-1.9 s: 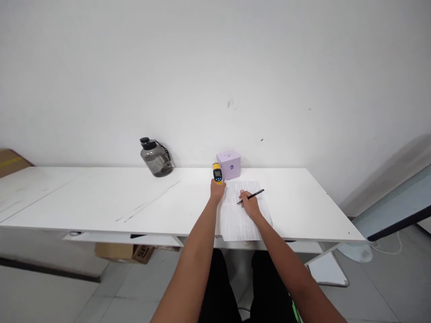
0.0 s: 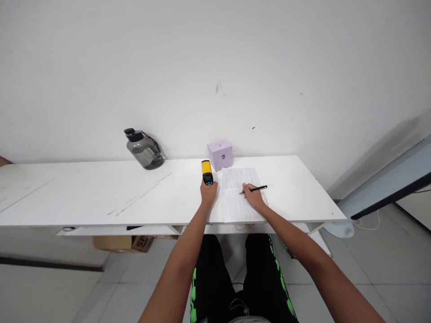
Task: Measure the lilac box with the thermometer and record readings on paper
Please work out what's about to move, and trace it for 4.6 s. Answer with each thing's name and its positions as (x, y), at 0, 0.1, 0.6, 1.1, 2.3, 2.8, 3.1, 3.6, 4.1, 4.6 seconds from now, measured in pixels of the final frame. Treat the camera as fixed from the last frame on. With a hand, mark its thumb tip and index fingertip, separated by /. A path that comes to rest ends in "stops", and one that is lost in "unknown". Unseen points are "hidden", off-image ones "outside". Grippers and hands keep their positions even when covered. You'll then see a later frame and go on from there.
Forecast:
yellow infrared thermometer: (207, 175) (207, 175) (206, 176) (207, 175) (207, 175) (207, 175) (209, 174) (219, 168) stops
left hand: (215, 183)/(212, 182) (215, 183)/(212, 182) (215, 182)/(211, 180) (215, 182)/(210, 180) (215, 183)/(210, 181) (214, 183)/(210, 181) (215, 183)/(211, 180) (220, 180)/(217, 170) (222, 179)/(220, 171) (222, 181)/(220, 170)
right hand: (243, 181)/(243, 191) (243, 184)/(245, 194) (239, 189)/(243, 196) stops

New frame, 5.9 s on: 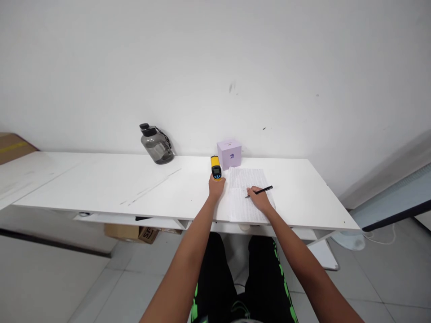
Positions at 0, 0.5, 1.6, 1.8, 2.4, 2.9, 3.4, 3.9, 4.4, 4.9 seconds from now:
yellow infrared thermometer: (216, 170) (216, 168) (217, 172) (217, 172) (216, 172) (216, 171) (216, 171) (218, 170) (234, 170) (231, 166)
left hand: (223, 179)/(220, 177) (223, 178)/(220, 176) (224, 180)/(220, 178) (224, 180)/(220, 178) (224, 179)/(220, 178) (224, 179)/(220, 178) (224, 179)/(220, 178) (225, 180)/(221, 177) (232, 181)/(229, 170) (230, 176)/(228, 167)

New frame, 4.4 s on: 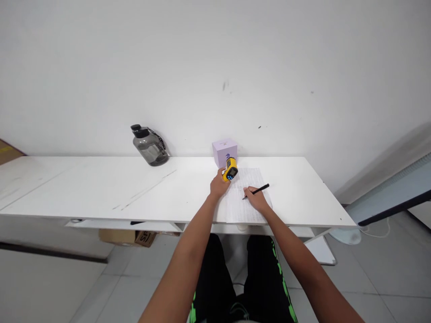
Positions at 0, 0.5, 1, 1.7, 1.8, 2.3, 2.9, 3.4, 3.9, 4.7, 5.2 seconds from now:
yellow infrared thermometer: (230, 170) (227, 166) (226, 166) (225, 166) (220, 167) (213, 171) (212, 167) (212, 165) (212, 165) (213, 172) (212, 171)

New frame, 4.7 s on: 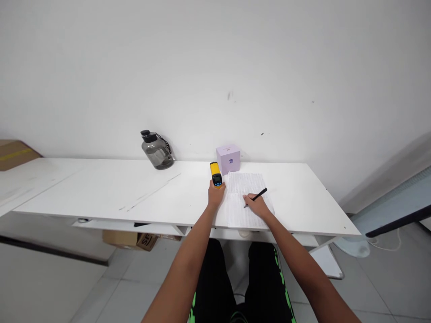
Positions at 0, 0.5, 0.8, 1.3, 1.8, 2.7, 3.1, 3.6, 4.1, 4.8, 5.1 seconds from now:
yellow infrared thermometer: (216, 176) (216, 175) (216, 175) (216, 175) (216, 175) (216, 179) (216, 179) (216, 179) (216, 179) (224, 173) (235, 174)
black pen: (256, 197) (256, 197) (254, 198) (255, 197) (255, 196) (256, 196) (255, 197) (258, 196) (247, 203) stops
left hand: (224, 183)/(219, 182) (224, 183)/(219, 182) (224, 183)/(219, 183) (224, 183)/(219, 182) (224, 183)/(219, 183) (231, 237)/(230, 224) (229, 239)/(231, 225) (227, 239)/(229, 225) (227, 239)/(229, 226) (228, 181)/(223, 173) (233, 182)/(231, 172)
right hand: (244, 196)/(248, 204) (244, 197)/(249, 205) (243, 198)/(249, 206) (244, 197)/(249, 205) (244, 196)/(251, 204) (245, 196)/(251, 204) (244, 197)/(251, 205) (249, 191)/(246, 201) (245, 195)/(243, 190) stops

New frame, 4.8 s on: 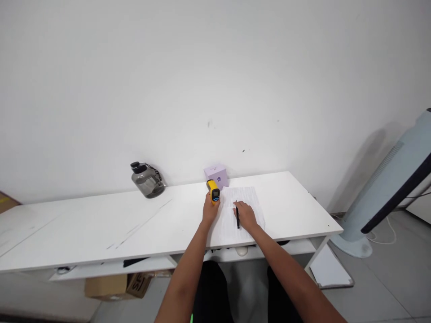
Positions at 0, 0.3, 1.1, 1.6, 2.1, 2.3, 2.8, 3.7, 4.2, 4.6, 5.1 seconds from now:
yellow infrared thermometer: (214, 192) (225, 192) (222, 188) (223, 188) (222, 187) (221, 188) (202, 194) (206, 194) stops
black pen: (238, 216) (238, 216) (239, 217) (238, 216) (239, 215) (240, 214) (247, 208) (252, 213) stops
printed sheet of paper: (241, 214) (241, 214) (241, 214) (241, 214) (241, 214) (241, 214) (241, 214) (247, 207) stops
left hand: (218, 199)/(213, 192) (223, 200)/(221, 190) (222, 196)/(219, 191) (222, 196)/(219, 192) (222, 196)/(219, 192) (221, 197)/(219, 192) (212, 199)/(209, 197) stops
right hand: (235, 208)/(233, 203) (235, 208)/(233, 203) (235, 208)/(233, 204) (235, 209)/(233, 204) (236, 208)/(233, 204) (236, 208)/(234, 204) (238, 205)/(237, 204) (241, 206)/(239, 209) (242, 212)/(244, 219) (243, 209)/(246, 218) (244, 211)/(250, 219)

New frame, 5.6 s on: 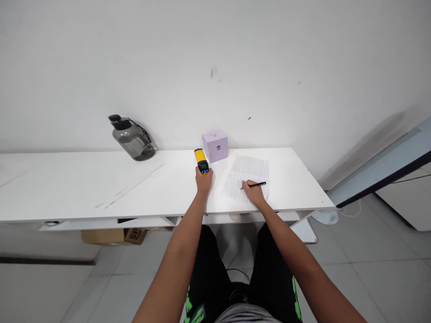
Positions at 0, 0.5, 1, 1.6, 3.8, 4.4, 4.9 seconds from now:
yellow infrared thermometer: (202, 162) (202, 163) (202, 163) (201, 163) hidden (218, 156) (219, 156)

